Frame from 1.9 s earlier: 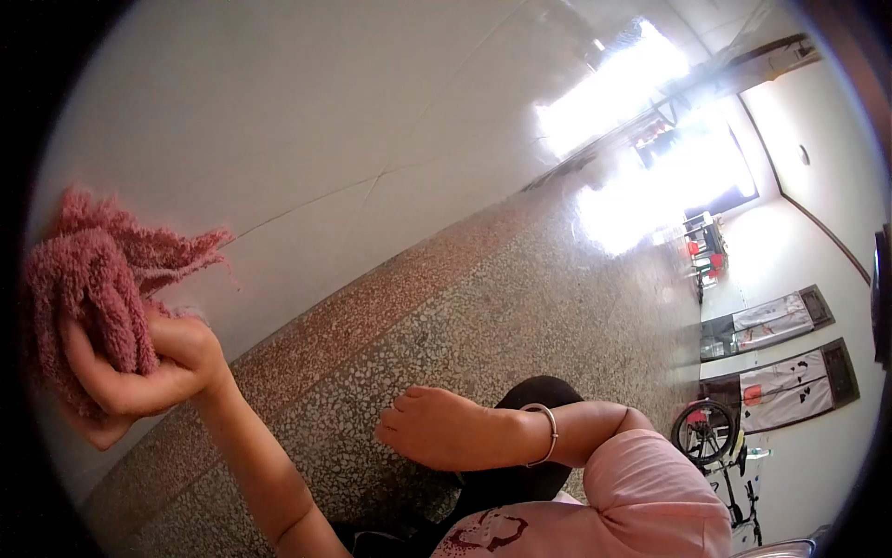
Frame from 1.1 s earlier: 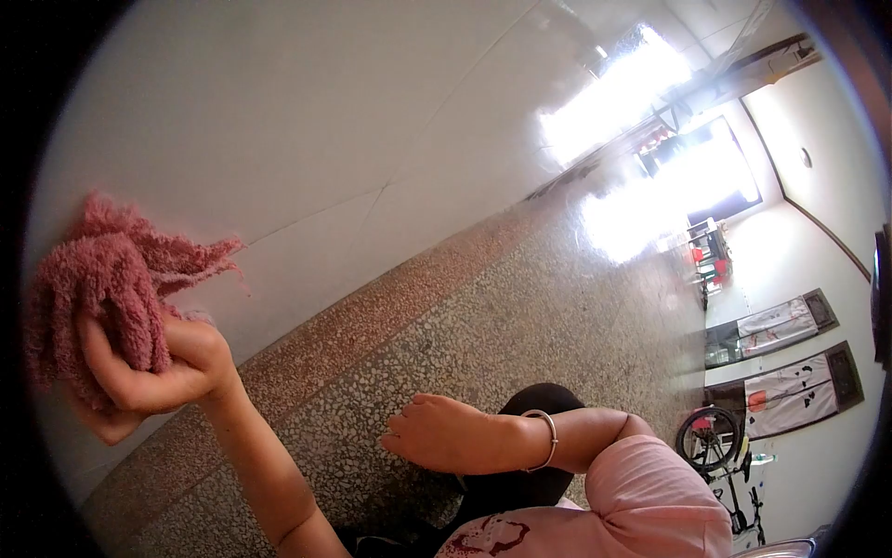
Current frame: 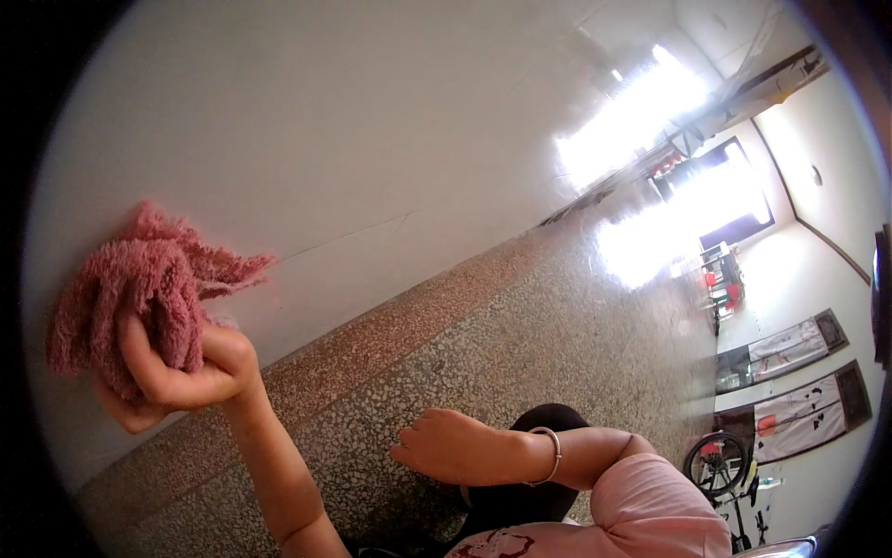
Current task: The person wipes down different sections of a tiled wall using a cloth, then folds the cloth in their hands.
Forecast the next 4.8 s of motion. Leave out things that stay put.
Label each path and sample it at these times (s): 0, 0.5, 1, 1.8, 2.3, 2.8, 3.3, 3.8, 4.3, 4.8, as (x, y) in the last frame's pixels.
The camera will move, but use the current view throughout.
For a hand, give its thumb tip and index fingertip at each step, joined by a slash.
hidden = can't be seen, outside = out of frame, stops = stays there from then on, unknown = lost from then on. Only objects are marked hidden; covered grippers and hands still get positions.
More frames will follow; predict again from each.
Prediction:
pink fluffy cloth: (144, 290) (144, 287) (149, 289) (216, 279) stops
left hand: (165, 319)/(116, 322) (168, 304)/(125, 308) (200, 290)/(159, 287) (264, 322)/(240, 278) (244, 287)/(223, 277) (250, 288)/(228, 277) (256, 290)/(230, 280) (268, 309)/(232, 276) (267, 312)/(236, 278) (245, 287)/(228, 278)

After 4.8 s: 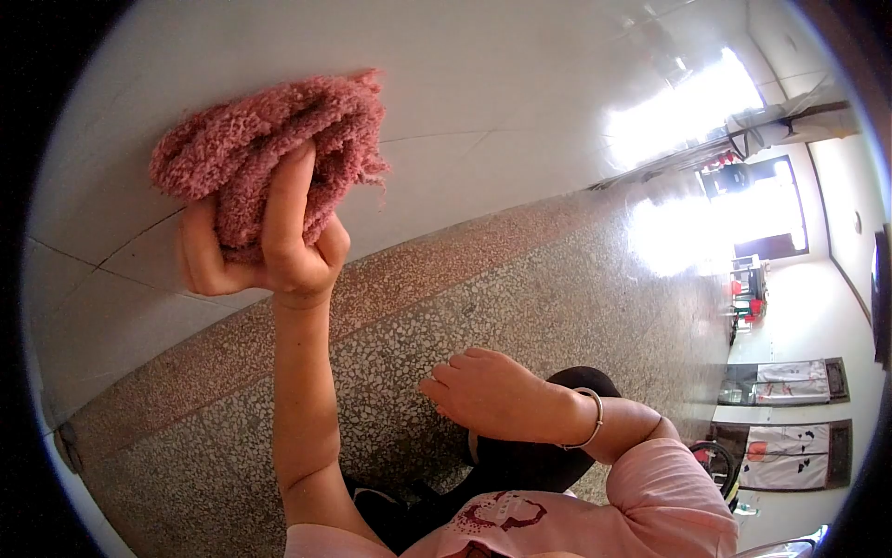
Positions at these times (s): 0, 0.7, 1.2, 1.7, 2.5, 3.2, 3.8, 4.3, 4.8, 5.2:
pink fluffy cloth: (268, 149) (267, 150) (267, 150) (276, 143) (484, 253) (496, 164) (673, 148) (635, 130) (628, 122) (639, 122)
left hand: (304, 171)/(290, 151) (333, 198)/(302, 153) (330, 196)/(295, 149) (316, 167)/(295, 142) (493, 223)/(483, 207) (484, 138)/(461, 112) unknown

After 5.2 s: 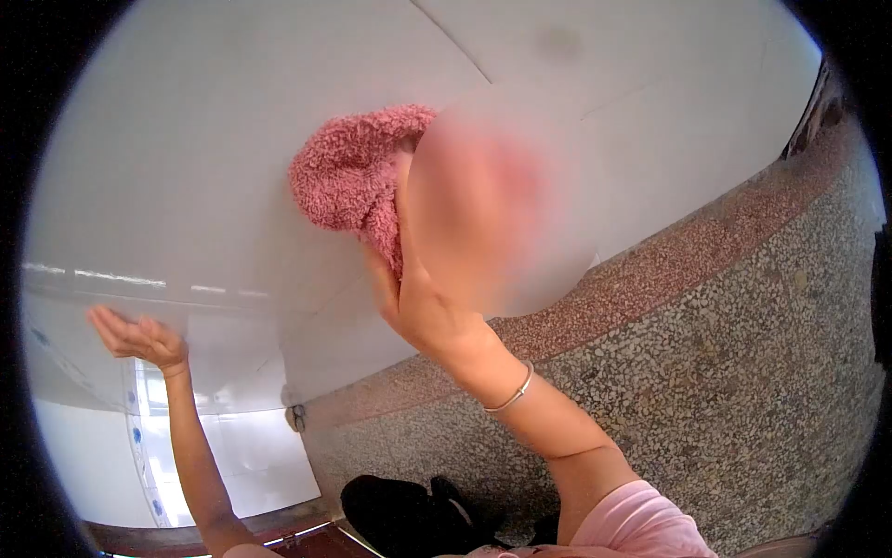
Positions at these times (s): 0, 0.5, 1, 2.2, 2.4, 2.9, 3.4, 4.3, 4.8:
pink fluffy cloth: (397, 181) (351, 267) (445, 246) (452, 246) (449, 245) (453, 245) (455, 244) (457, 244) (462, 240)
left hand: (142, 317)/(102, 306) (143, 320)/(104, 305) (358, 171)/(421, 137) (380, 162)/(443, 125) (387, 168)/(450, 135) (386, 163)/(458, 133) (399, 161)/(471, 135) (408, 163)/(479, 144) (420, 165)/(458, 155)
right hand: (395, 215)/(406, 150) (336, 299)/(312, 263) (428, 272)/(433, 238) (424, 275)/(431, 236) (427, 273)/(432, 236) (430, 276)/(434, 235) (429, 274)/(434, 235) (432, 273)/(436, 235) (435, 266)/(440, 228)

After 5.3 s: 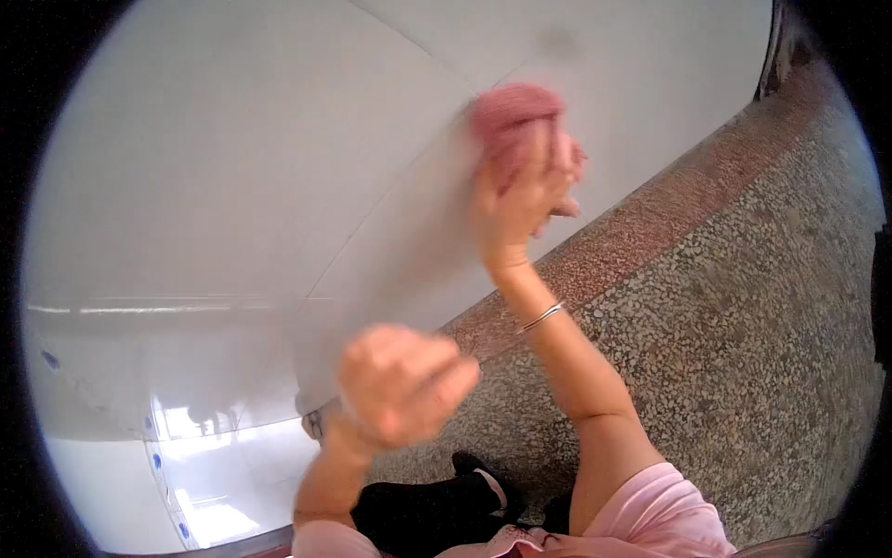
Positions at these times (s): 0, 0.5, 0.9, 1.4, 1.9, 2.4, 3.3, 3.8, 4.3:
pink fluffy cloth: (524, 139) (474, 164) (385, 232) (386, 233) (515, 251) (462, 186) (379, 208) (423, 177) (342, 275)
left hand: (449, 376)/(473, 370) (444, 490)/(448, 465) (411, 494)/(416, 463) (430, 495)/(436, 464) (429, 507)/(436, 477) unknown
right hand: (492, 154)/(537, 116) (437, 179)/(487, 139) (362, 249)/(367, 220) (371, 246)/(369, 215) (526, 216)/(539, 216) (417, 199)/(481, 161) (373, 223)/(367, 191) (409, 202)/(416, 157) (327, 320)/(288, 310)

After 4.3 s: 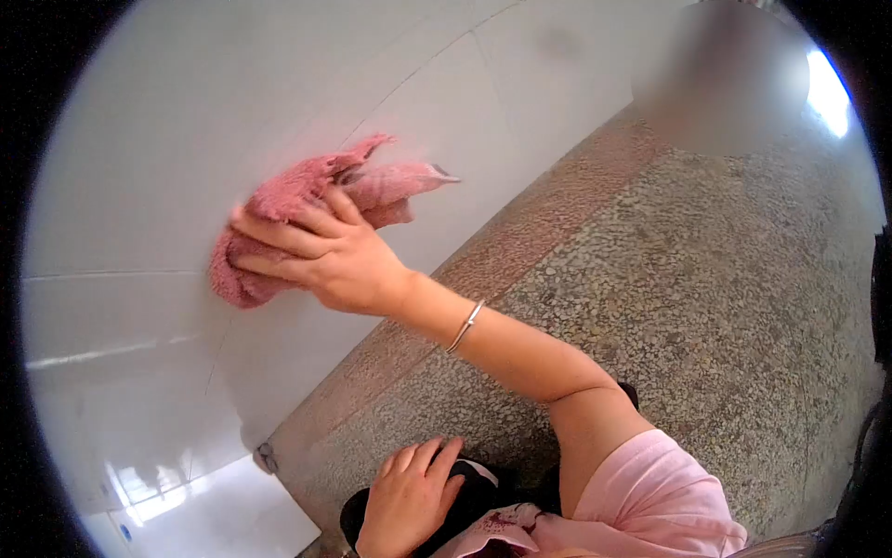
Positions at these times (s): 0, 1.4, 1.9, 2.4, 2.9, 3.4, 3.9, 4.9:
pink fluffy cloth: (314, 212) hidden hidden hidden (402, 220) (379, 209) (390, 215) (418, 226)

